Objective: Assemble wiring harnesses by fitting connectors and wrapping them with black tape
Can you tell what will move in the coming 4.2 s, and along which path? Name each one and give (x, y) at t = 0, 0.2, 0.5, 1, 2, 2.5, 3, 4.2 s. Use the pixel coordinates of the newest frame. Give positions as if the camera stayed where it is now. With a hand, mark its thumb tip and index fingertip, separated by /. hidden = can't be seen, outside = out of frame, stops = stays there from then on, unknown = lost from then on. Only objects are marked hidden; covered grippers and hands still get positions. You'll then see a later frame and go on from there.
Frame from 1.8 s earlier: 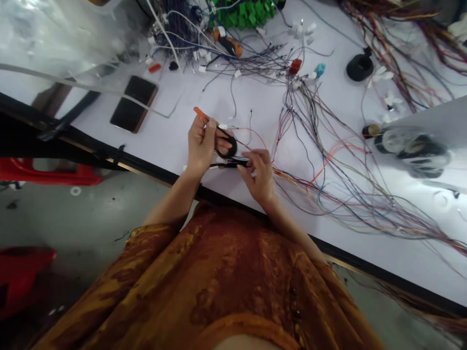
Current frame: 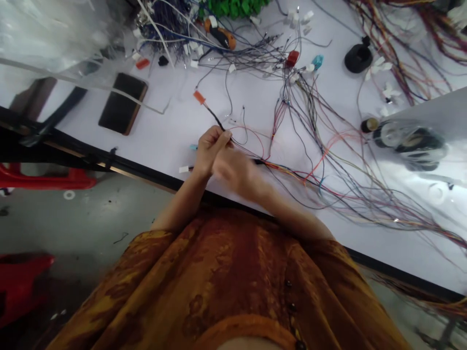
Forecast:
multicolored wiring harness with black taped branches: (252, 162) (245, 160) (245, 159) (245, 159) (231, 161) (253, 161) (247, 160) (251, 162)
left hand: (230, 129)/(224, 142) (232, 143)/(224, 145) (228, 145)/(227, 150) (225, 138)/(223, 149) (205, 146)/(204, 139) (202, 144)/(205, 143) (193, 151)/(202, 142) (153, 13)/(154, 5)
right hand: (219, 155)/(222, 163) (259, 97)/(263, 103) (228, 132)/(234, 125) unknown

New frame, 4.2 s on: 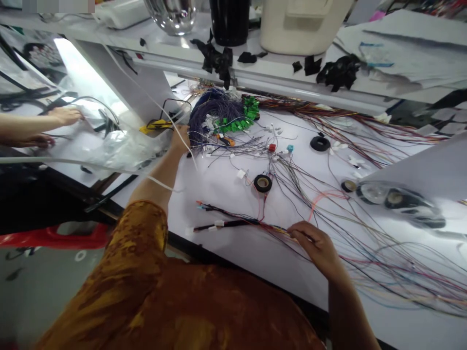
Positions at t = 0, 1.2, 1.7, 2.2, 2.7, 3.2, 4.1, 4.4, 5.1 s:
white connector with purple and white wires: hidden (224, 183) (241, 201) (225, 236) (223, 213) (219, 249) (254, 239) stops
left hand: (188, 136)/(189, 133) (221, 192)/(221, 191) (237, 247)/(238, 252) (222, 232)/(229, 230) (203, 207)/(208, 220) (196, 233)/(197, 243) (244, 224)/(242, 230) stops
right hand: (294, 231)/(288, 235) (230, 164)/(229, 167) unknown

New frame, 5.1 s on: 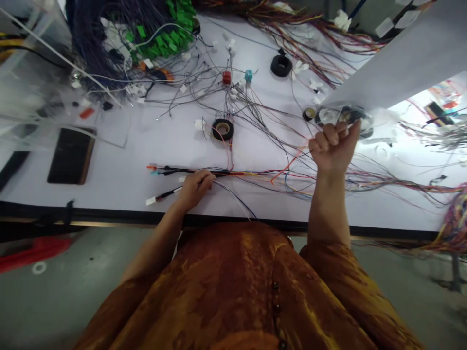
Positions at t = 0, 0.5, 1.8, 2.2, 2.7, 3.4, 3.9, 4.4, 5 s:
white connector with purple and white wires: (226, 188) (227, 187) (200, 180) (203, 182) (207, 188) (184, 198) (203, 194) stops
loose wire bundle with red and teal connectors: (252, 109) (252, 109) (252, 109) (252, 109) (252, 109) (252, 109) (252, 109) (262, 123) (265, 123)
left hand: (212, 177)/(210, 186) (214, 176)/(213, 184) (175, 170)/(191, 181) (180, 172)/(188, 184) (191, 178)/(191, 190) (149, 191)/(149, 193) (164, 178)/(169, 166) (262, 117)/(269, 109) unknown
right hand: (362, 120)/(338, 137) (212, 116)/(211, 109) (183, 184)/(194, 186) (187, 185)/(198, 187) (192, 188)/(202, 192) (283, 112)/(278, 110) (332, 62)/(321, 71) (352, 62)/(348, 74) (420, 107)/(413, 108)

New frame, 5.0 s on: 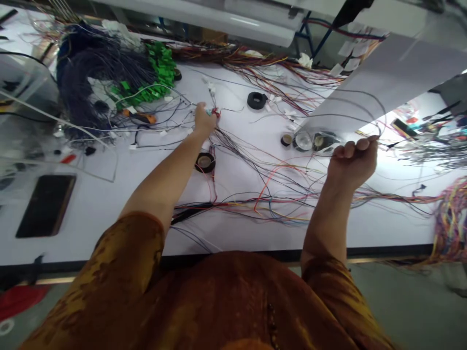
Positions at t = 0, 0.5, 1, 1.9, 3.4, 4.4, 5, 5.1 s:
white connector with purple and white wires: (188, 232) (188, 232) (188, 232) (188, 232) (188, 232) (156, 211) stops
loose wire bundle with red and teal connectors: (242, 156) (242, 158) (232, 143) (227, 141) (224, 149) stops
right hand: (373, 139)/(368, 141) (255, 180)/(251, 184) (273, 172)/(270, 178) (280, 167)/(280, 171) (240, 166)/(238, 150) (130, 219)/(140, 217) (135, 214)/(144, 215) (136, 214)/(145, 216)

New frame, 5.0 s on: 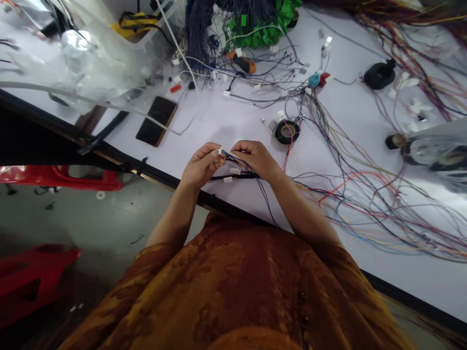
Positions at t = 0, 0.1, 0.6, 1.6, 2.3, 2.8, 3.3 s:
black tape roll: (287, 131) (287, 131) (287, 131) (287, 131) (287, 131) (285, 112) (261, 142)
white connector with purple and white wires: (235, 158) (235, 159) (238, 162) (225, 156) (217, 153) (218, 155) (225, 154)
left hand: (221, 149)/(220, 150) (222, 150)/(221, 150) (228, 154)/(226, 152) (220, 147)/(219, 148) (210, 145)/(208, 148) (214, 148)/(209, 150) (228, 151)/(224, 141)
right hand: (229, 154)/(231, 158) (229, 154)/(232, 159) (232, 154)/(236, 160) (228, 160)/(229, 166) (323, 179)/(321, 167) (290, 111)/(288, 105) (260, 134)/(258, 125)

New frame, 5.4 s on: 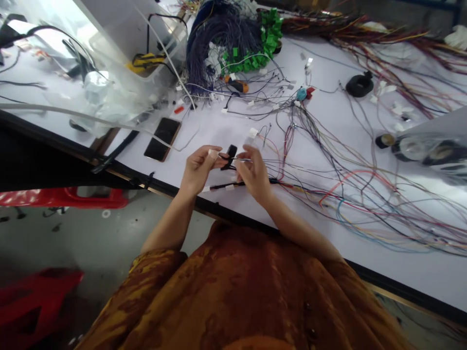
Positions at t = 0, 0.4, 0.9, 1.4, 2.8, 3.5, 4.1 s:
black tape roll: hidden (245, 155) (246, 175) (252, 176) (250, 186) (250, 186) hidden
multicolored wiring harness with black taped branches: (244, 181) (252, 182) (257, 184) (262, 186) (258, 194) (261, 184) (256, 180)
white connector with purple and white wires: (221, 157) (222, 159) (226, 160) (229, 157) (218, 186) (221, 162) (234, 151)
left hand: (218, 152)/(221, 152) (216, 155)/(220, 155) (226, 150)/(229, 158) (226, 144)/(229, 155) (236, 187)/(237, 189) (242, 164)/(243, 169) (248, 154)/(248, 158)

